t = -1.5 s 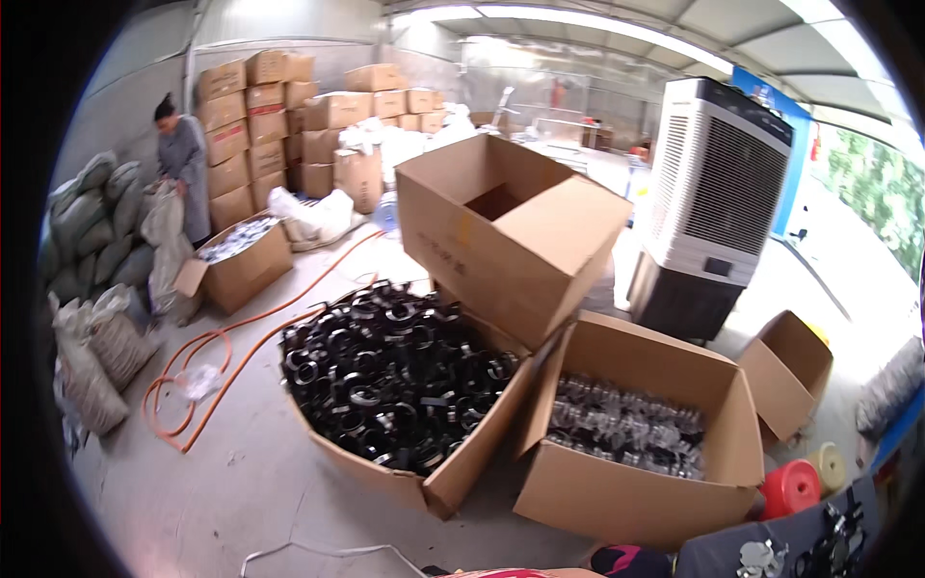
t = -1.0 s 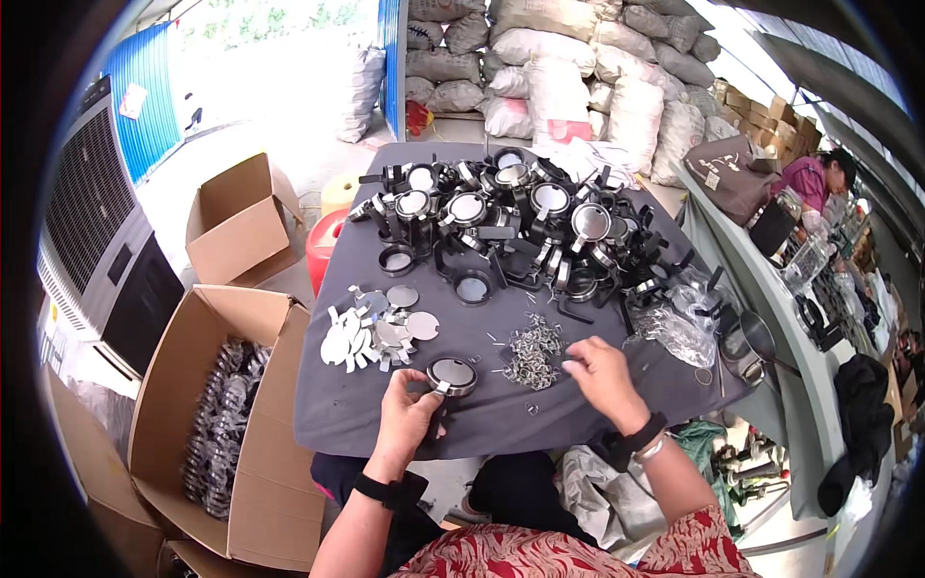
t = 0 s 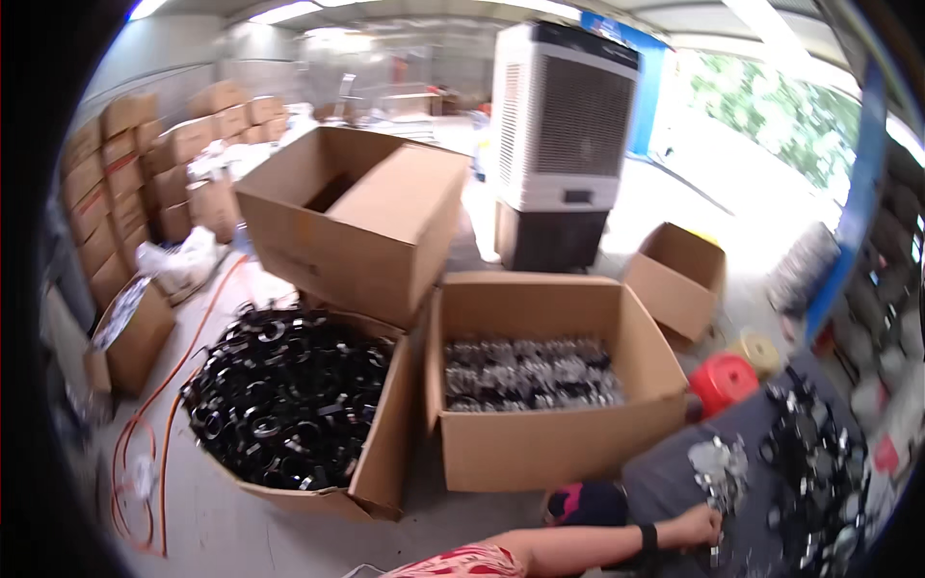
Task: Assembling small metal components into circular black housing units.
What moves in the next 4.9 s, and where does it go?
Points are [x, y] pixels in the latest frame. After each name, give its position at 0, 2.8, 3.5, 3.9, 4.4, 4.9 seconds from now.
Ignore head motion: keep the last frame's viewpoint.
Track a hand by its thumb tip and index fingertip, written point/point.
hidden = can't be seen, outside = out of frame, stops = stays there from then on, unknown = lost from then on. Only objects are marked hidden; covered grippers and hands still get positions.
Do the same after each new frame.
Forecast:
black circular housing with handle and metal lid: hidden hidden hidden [715, 544] [816, 434] [810, 423]
left hand: [717, 540]/[712, 541] [685, 548]/[687, 537] [714, 558]/[715, 547] [702, 547]/[705, 531] [803, 441]/[798, 446] [725, 395]/[721, 397]

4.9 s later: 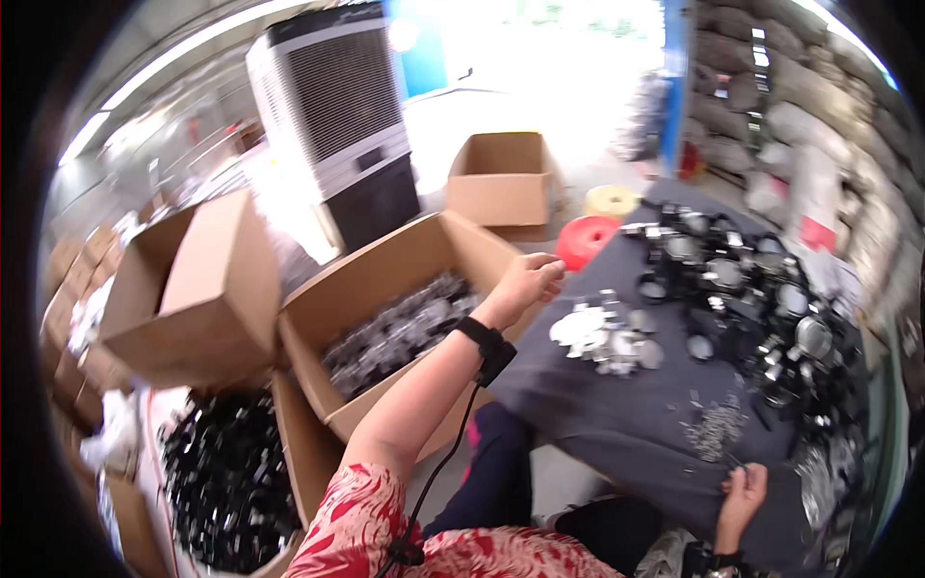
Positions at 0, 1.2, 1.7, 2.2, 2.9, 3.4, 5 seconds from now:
left hand: [555, 264]/[559, 267] [282, 481]/[281, 481] [301, 482]/[298, 483] [311, 478]/[310, 477] [303, 478]/[302, 479] [330, 503]/[320, 506] [325, 496]/[322, 493]
right hand: [740, 469]/[743, 470] [767, 456]/[772, 450] unknown

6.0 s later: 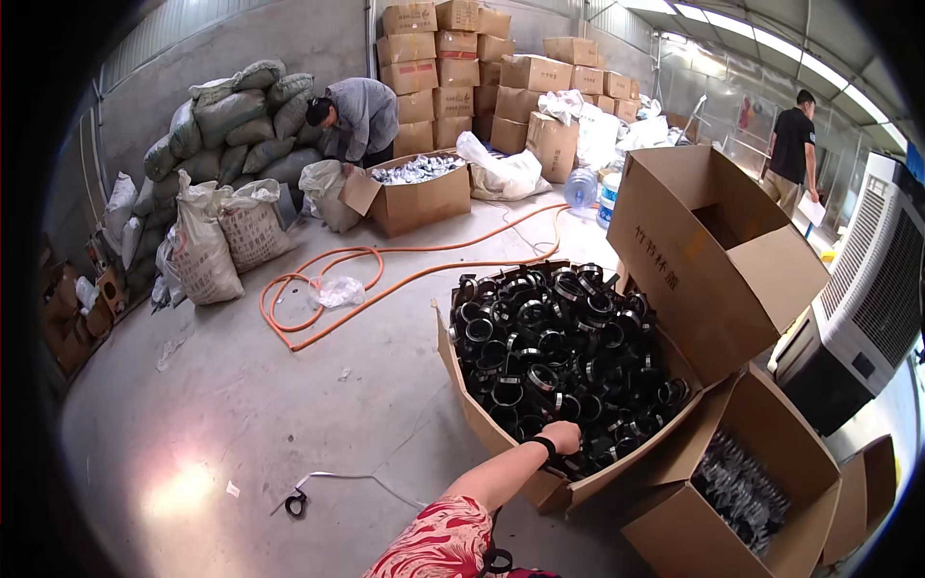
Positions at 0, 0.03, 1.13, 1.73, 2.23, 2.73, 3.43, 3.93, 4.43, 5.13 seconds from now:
left hand: [565, 443]/[569, 441] [569, 444]/[575, 442] outside unknown

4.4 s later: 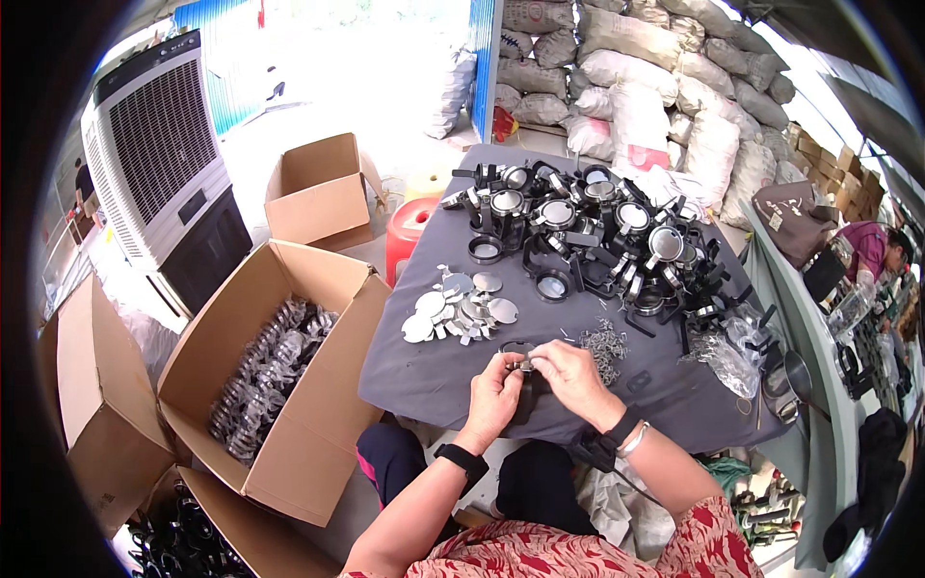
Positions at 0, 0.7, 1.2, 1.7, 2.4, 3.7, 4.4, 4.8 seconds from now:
left hand: [519, 372]/[520, 360] [516, 368]/[521, 360] [520, 368]/[523, 360] [522, 375]/[526, 362] [538, 366]/[539, 355] [513, 369]/[515, 359] stops
right hand: [539, 358]/[539, 353] [596, 403]/[595, 398] [548, 378]/[549, 373] [536, 373]/[540, 371] [596, 324]/[598, 323] [560, 321]/[563, 323] [551, 353]/[551, 352] [537, 375]/[538, 370]

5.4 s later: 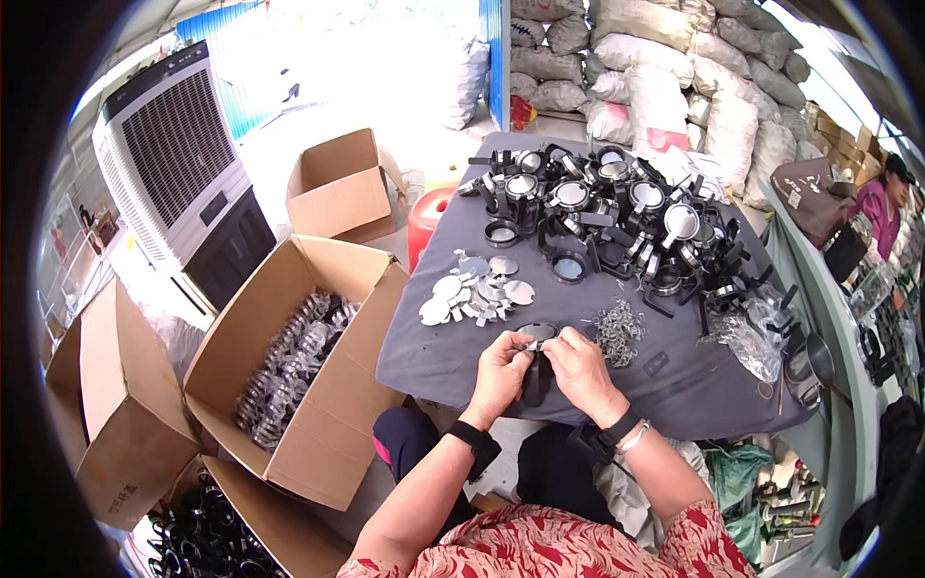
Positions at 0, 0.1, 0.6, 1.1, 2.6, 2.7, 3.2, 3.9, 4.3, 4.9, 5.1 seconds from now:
black circular housing with handle and steel band: [536, 344] [536, 344] [534, 345] [534, 340] [540, 350] [538, 352] [518, 362] [517, 357] [548, 351] [549, 355] [537, 357]
round metal lid with tab: [536, 334] [536, 334] [534, 337] [532, 329] [540, 338] [538, 340] [520, 352] [539, 347] [550, 344] [553, 351] [541, 351]
left hand: [530, 351]/[534, 344] [530, 351]/[533, 344] [528, 352]/[533, 345] [524, 345]/[529, 339] [540, 356]/[547, 346] [539, 358]/[545, 347] [521, 356]/[528, 345] [511, 350]/[516, 344] [524, 349]/[523, 352] [523, 356]/[519, 355] [514, 355]/[511, 356]
right hand: [549, 352]/[550, 348] [549, 352]/[550, 348] [548, 351]/[547, 347] [540, 338]/[539, 333] [551, 367]/[554, 347] [553, 370]/[553, 350] [536, 363]/[536, 348] [523, 358]/[533, 345] [648, 364]/[651, 362] [640, 369]/[658, 350] [637, 354]/[648, 338]

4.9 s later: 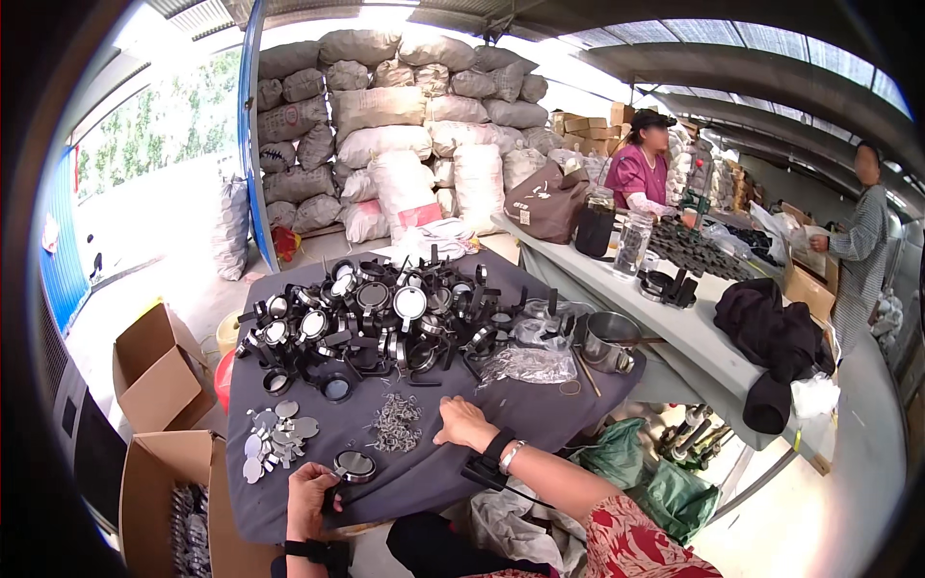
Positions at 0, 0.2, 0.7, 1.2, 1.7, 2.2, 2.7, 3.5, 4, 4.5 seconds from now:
black circular housing with handle and steel band: [353, 467] [345, 472] [336, 483] [336, 481] [347, 473] [340, 475] [336, 479] [299, 318] hidden hidden
round metal lid with tab: [354, 462] [346, 467] [336, 476] hidden hidden hidden hidden [298, 313] hidden hidden
left hand: [334, 477]/[330, 477] [327, 479]/[325, 481] [336, 476]/[335, 478] [336, 485]/[334, 484] [335, 479]/[329, 477] [332, 480]/[328, 482] [335, 483]/[323, 485] [293, 340]/[302, 341] [220, 480]/[225, 479] unknown
right hand: [441, 438]/[448, 415] [426, 429]/[429, 411] [354, 482]/[351, 472] [340, 484]/[338, 470] [335, 477]/[332, 468] [334, 477]/[332, 467] [333, 471]/[333, 463] [431, 455]/[438, 452] [427, 454]/[434, 452] [440, 447]/[442, 437]

